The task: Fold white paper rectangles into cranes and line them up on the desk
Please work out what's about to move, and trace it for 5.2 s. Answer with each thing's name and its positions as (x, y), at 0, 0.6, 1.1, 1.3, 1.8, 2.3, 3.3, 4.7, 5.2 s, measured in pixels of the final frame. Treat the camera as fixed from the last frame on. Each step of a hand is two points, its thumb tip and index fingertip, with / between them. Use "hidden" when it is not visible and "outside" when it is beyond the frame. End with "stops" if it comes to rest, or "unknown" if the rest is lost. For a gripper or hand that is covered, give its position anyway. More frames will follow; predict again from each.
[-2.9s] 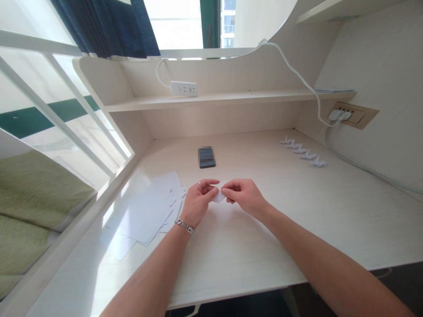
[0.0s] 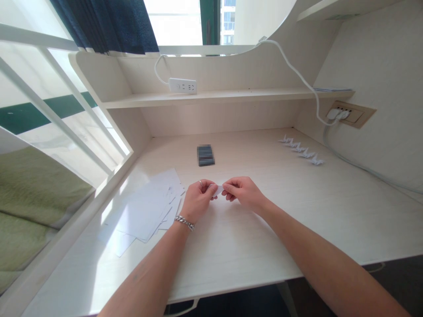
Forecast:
white folded origami paper: (219, 189) (221, 188) (221, 196) (223, 197) (221, 189) (226, 197) (223, 196) (220, 187) (217, 184)
left hand: (220, 185)/(219, 189) (218, 184)/(216, 189) (221, 190)/(221, 195) (223, 191)/(221, 195) (219, 185)/(217, 189) (219, 197)/(221, 203) (224, 193)/(222, 200) (217, 186)/(217, 198) (219, 186)/(219, 195)
right hand: (223, 186)/(223, 192) (224, 185)/(226, 190) (225, 192)/(225, 197) (227, 193)/(227, 196) (224, 185)/(225, 190) (228, 190)/(231, 193) (226, 186)/(229, 191) (217, 198)/(219, 184) (222, 186)/(219, 183)

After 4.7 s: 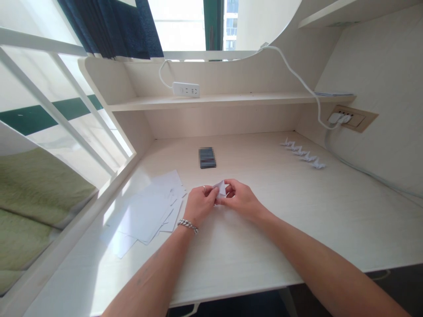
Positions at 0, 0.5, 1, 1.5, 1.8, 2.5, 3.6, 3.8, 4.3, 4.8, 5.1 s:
white folded origami paper: (221, 189) (218, 187) (223, 190) (225, 192) (225, 193) (224, 194) (228, 193) (230, 192) (222, 190) (221, 195) (220, 193)
left hand: (218, 188)/(218, 201) (220, 188)/(220, 197) (223, 187)/(222, 192) (224, 188)/(224, 193) (220, 185)/(221, 185) (219, 186)/(222, 186) (221, 190)/(224, 186) (224, 194)/(225, 188) (222, 193)/(219, 178) (221, 191)/(217, 193) (218, 189)/(215, 194)
right hand: (218, 201)/(220, 187) (223, 188)/(220, 186) (223, 185)/(225, 188) (227, 185)/(226, 189) (227, 186)/(223, 190) (224, 188)/(224, 190) (227, 182)/(226, 181) (229, 180)/(228, 179) (226, 185)/(224, 184) (226, 187)/(219, 188) (225, 187)/(219, 187)

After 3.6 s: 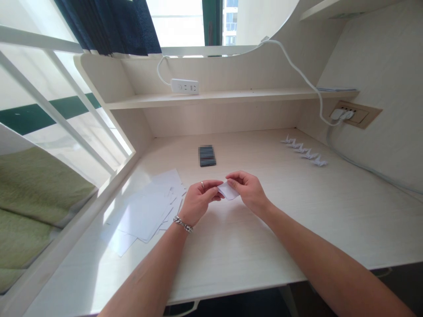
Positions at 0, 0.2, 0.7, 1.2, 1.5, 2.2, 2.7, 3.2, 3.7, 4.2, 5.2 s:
white folded origami paper: (228, 191) (230, 190) (221, 188) (220, 193) (220, 191) (222, 191) (216, 187) (213, 186) (210, 186) (212, 187) (214, 190)
left hand: (221, 188)/(223, 184) (223, 192)/(224, 186) (221, 192)/(219, 176) (220, 189)/(217, 192) (217, 187)/(214, 192) (209, 178)/(210, 176) (220, 184)/(216, 180) (213, 189)/(211, 179) (212, 190)/(211, 180) (215, 188)/(214, 181) (219, 189)/(219, 185)
right hand: (227, 180)/(226, 179) (228, 178)/(227, 177) (226, 183)/(224, 182) (225, 185)/(219, 187) (224, 185)/(219, 185) (226, 184)/(221, 185) (224, 181)/(222, 178) (221, 185)/(213, 181) (219, 186)/(211, 184) (220, 188)/(214, 185) (217, 191)/(215, 186)

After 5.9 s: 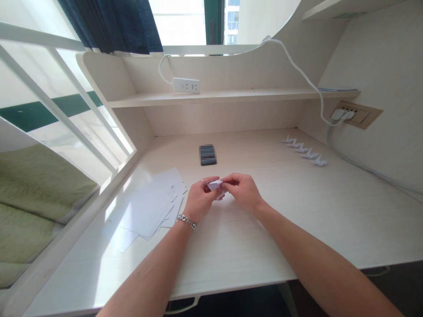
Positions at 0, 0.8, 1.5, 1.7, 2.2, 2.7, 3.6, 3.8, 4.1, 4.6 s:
left hand: (225, 187)/(220, 180) (223, 190)/(226, 188) (217, 190)/(218, 177) (217, 190)/(218, 175) (222, 184)/(219, 182) stops

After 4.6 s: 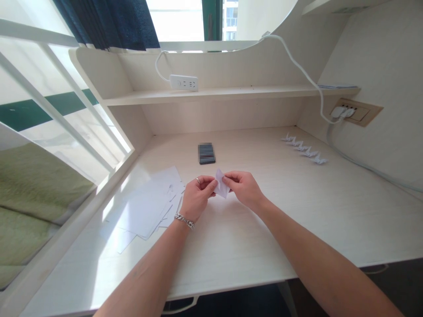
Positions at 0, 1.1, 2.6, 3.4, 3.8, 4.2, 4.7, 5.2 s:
white folded origami paper: (221, 184) (223, 199) (220, 184) (219, 190) (218, 185) (220, 181) (220, 187) (220, 189)
left hand: (220, 181)/(217, 181) (225, 192)/(224, 196) (223, 186)/(218, 178) (217, 185)/(216, 183) (221, 186)/(216, 178) (223, 186)/(218, 186) (220, 185)/(216, 190) (218, 186)/(215, 192)
right hand: (222, 178)/(217, 181) (224, 186)/(221, 181) (221, 181)/(220, 180) (224, 185)/(219, 182) (221, 184)/(223, 183) (221, 181)/(229, 177) (218, 183)/(221, 189) (220, 185)/(220, 190)

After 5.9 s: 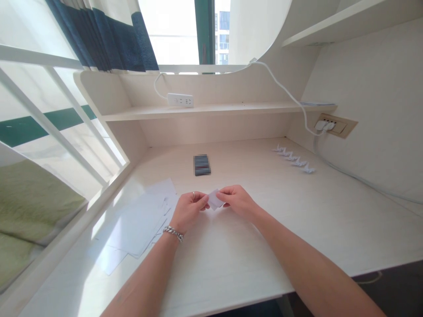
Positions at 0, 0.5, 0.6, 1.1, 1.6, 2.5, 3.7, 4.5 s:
white folded origami paper: (215, 200) (216, 200) (215, 200) (217, 197) (214, 195) (210, 190) (209, 190) (209, 196)
left hand: (211, 196)/(211, 202) (212, 197)/(212, 204) (212, 196)/(212, 204) (211, 193)/(211, 200) (205, 188)/(205, 196) (209, 190)/(208, 187) (206, 193)/(206, 183) (212, 199)/(207, 191)
right hand: (216, 194)/(216, 203) (215, 196)/(217, 202) (216, 195)/(217, 202) (216, 190)/(215, 197) (216, 188)/(215, 195) (214, 193)/(211, 188) (219, 191)/(213, 185) (215, 192)/(211, 189)

